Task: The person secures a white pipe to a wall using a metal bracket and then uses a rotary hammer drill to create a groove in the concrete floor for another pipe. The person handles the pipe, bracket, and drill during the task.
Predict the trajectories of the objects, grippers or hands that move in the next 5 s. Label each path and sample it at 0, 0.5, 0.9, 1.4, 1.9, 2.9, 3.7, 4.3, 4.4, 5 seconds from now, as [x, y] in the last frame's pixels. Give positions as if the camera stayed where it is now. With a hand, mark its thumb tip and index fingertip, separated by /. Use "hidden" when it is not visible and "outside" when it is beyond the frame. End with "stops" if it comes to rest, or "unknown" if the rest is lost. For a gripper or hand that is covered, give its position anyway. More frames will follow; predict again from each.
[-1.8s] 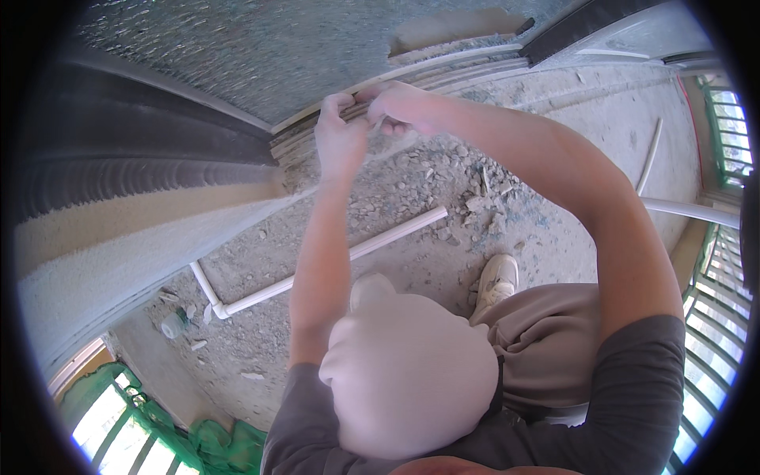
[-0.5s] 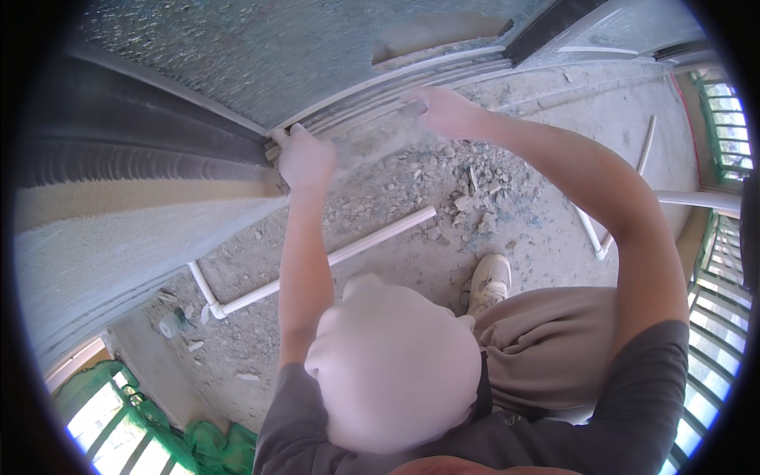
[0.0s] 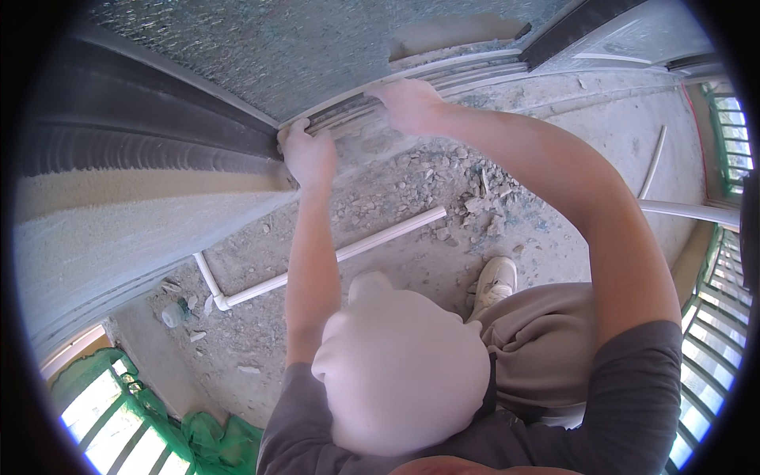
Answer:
dark-framed sliding glass door panel: [629, 32] [629, 32] [629, 32] [629, 32] [629, 32] [629, 32] [635, 49] [634, 41] [641, 43] [628, 34]
left hand: [317, 130]/[306, 122] [328, 131]/[315, 121] [323, 131]/[314, 121] [319, 126]/[317, 116] [364, 164]/[362, 151] [407, 335]/[406, 328] [419, 351]/[414, 338] [431, 356]/[423, 336] [433, 357]/[423, 337] [441, 361]/[427, 336]
right hand: [388, 109]/[372, 97] [382, 105]/[373, 101] [383, 106]/[373, 101] [397, 152]/[390, 148] [407, 138]/[401, 133] [586, 42]/[610, 46] [607, 5]/[625, 16] outside/[611, 10] outside/[604, 9] outside/[578, 2]

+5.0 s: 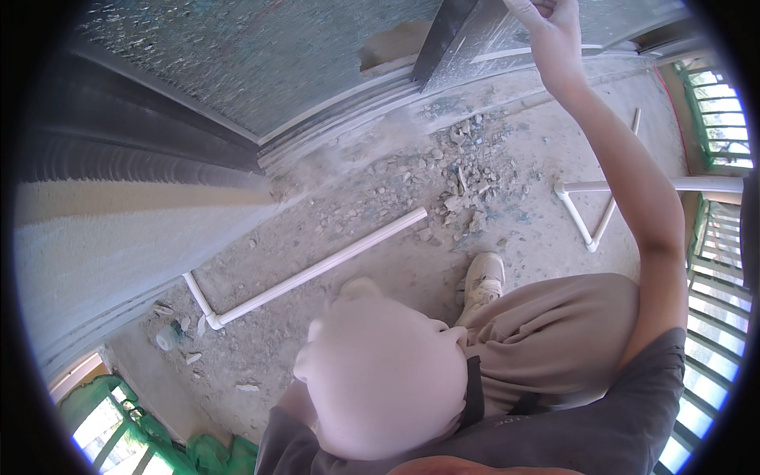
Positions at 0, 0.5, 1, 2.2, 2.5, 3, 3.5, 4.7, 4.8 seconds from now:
dark-framed sliding glass door panel: [588, 19] [583, 15] [568, 11] [497, 15] [449, 18] [340, 15] hidden hidden hidden
left hand: [435, 355]/[418, 331] [444, 353]/[420, 323] [452, 360]/[423, 324] [456, 351]/[410, 315] [465, 377]/[450, 344] [457, 370]/[454, 357] [457, 332]/[454, 316] [517, 362]/[484, 344] [477, 388]/[435, 373]
right hand: outside [484, 3]/outside [453, 13]/outside [324, 86]/[337, 14] [294, 123]/[290, 35] [272, 167]/[238, 81] [471, 176]/[467, 154] outside outside

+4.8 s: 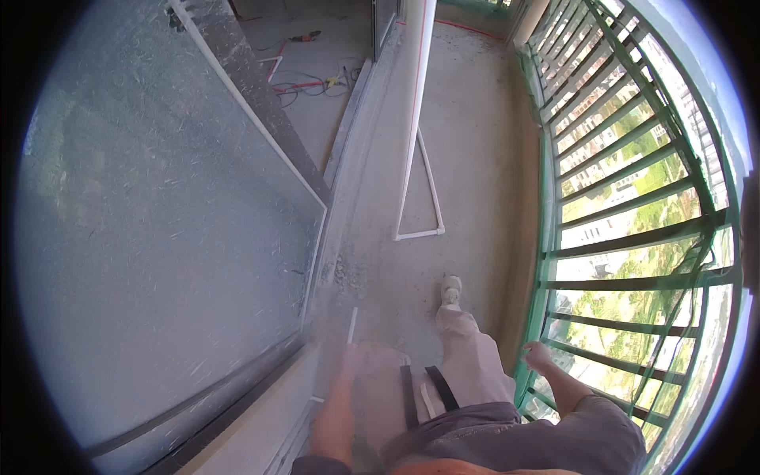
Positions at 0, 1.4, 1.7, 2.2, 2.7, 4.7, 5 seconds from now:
left hand: [366, 351]/[360, 354] [423, 215]/[420, 218] [419, 158]/[418, 160] [438, 115]/[437, 115] [404, 28]/[390, 29] unknown
right hand: [522, 358]/[524, 352] [563, 219]/[561, 224] [556, 199]/[553, 202] [550, 99]/[549, 102] [529, 62]/[532, 61] [505, 20]/[505, 26] [505, 23]/[505, 28]

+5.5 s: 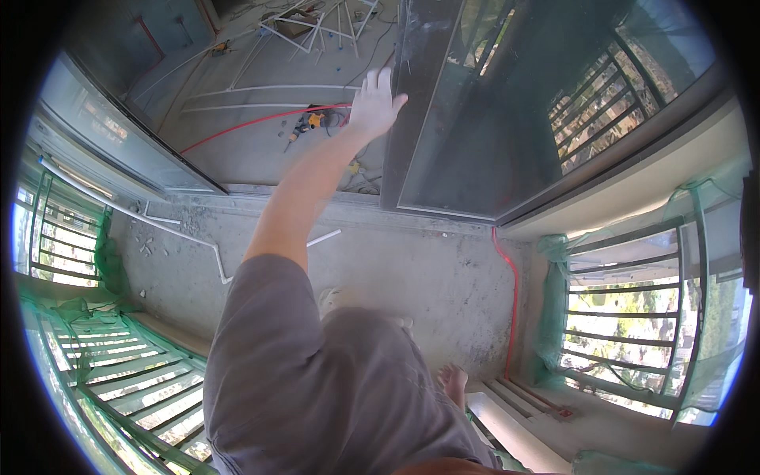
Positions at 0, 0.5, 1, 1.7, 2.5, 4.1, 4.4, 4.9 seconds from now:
orange and grey rotary hammer drill: [309, 121] [309, 121] [309, 121] [309, 121] [309, 121] [327, 71] [398, 22] [429, 53]
left hand: [401, 103]/[383, 77] [225, 356]/[222, 358] [247, 284]/[248, 287] [234, 239]/[233, 245] [277, 124]/[276, 131] [300, 81]/[298, 78] [362, 32]/[363, 33] [349, 30]/[351, 31]
right hand: [451, 364]/[450, 364] [423, 326]/[424, 328] [364, 270]/[372, 270] [340, 187]/[344, 189] [360, 119]/[372, 125] [375, 98]/[379, 106] [410, 45]/[408, 54] [418, 64]/[423, 68]

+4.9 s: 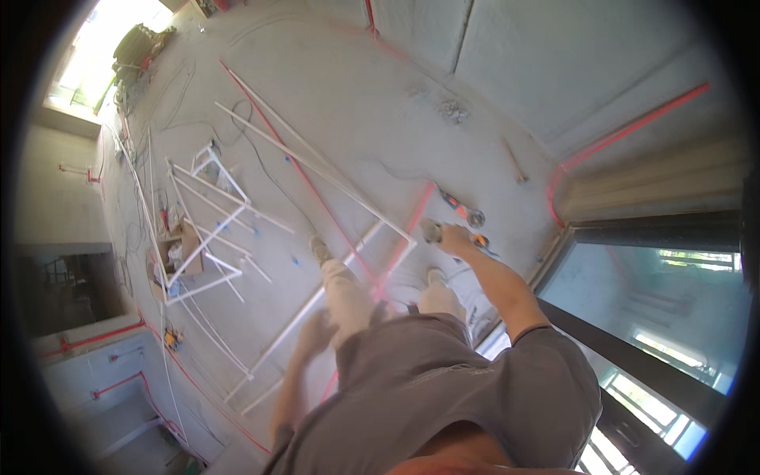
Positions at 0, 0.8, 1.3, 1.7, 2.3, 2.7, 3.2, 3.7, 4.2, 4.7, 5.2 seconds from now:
orange and grey rotary hammer drill: [457, 240] [351, 233] [326, 232] [311, 231] [343, 158] [370, 105] [399, 54] [407, 70] [410, 78] stops
left hand: [335, 330]/[325, 316] [188, 203]/[191, 203] [94, 95]/[104, 99] [84, 93]/[87, 103] [91, 70]/[93, 68] outside [372, 45]/[380, 46] [411, 71]/[412, 73] [422, 79]/[423, 78] stops
right hand: [439, 245]/[445, 238] [383, 251]/[387, 250] [335, 237]/[338, 242] [320, 246]/[323, 251] [289, 244]/[288, 250] [309, 220]/[308, 226] [380, 78]/[391, 84] [400, 65]/[402, 70] [408, 84]/[407, 86] stops

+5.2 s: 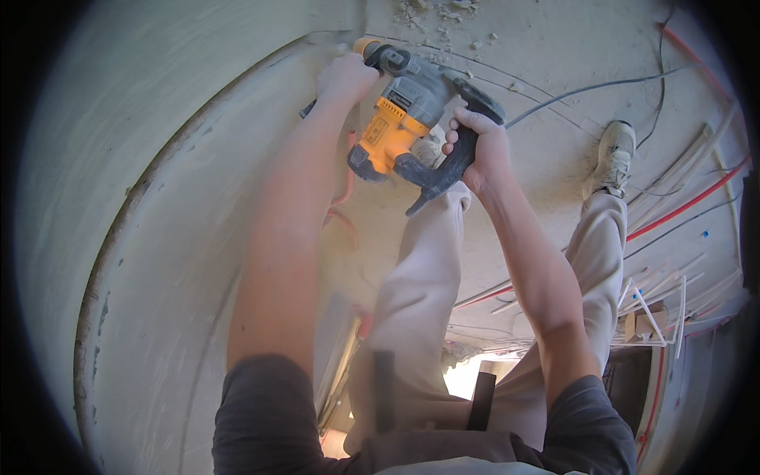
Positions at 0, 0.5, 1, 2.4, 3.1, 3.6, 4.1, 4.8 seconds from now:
orange and grey rotary hammer drill: [410, 109] [403, 114] [403, 112] [414, 100] [420, 86] [414, 103] [412, 126] [397, 133]
left hand: [377, 73]/[360, 71] [381, 76]/[364, 73] [382, 75]/[362, 72] [395, 62]/[373, 63] [388, 57]/[366, 57] [389, 72]/[368, 70] [395, 86]/[378, 79] [388, 87]/[370, 79]
right hand: [458, 112]/[459, 112] [446, 121]/[448, 123] [446, 113]/[447, 112] [460, 97]/[461, 101] [470, 75]/[469, 79] [464, 114]/[462, 116] [458, 146]/[456, 146] [434, 162]/[435, 159]

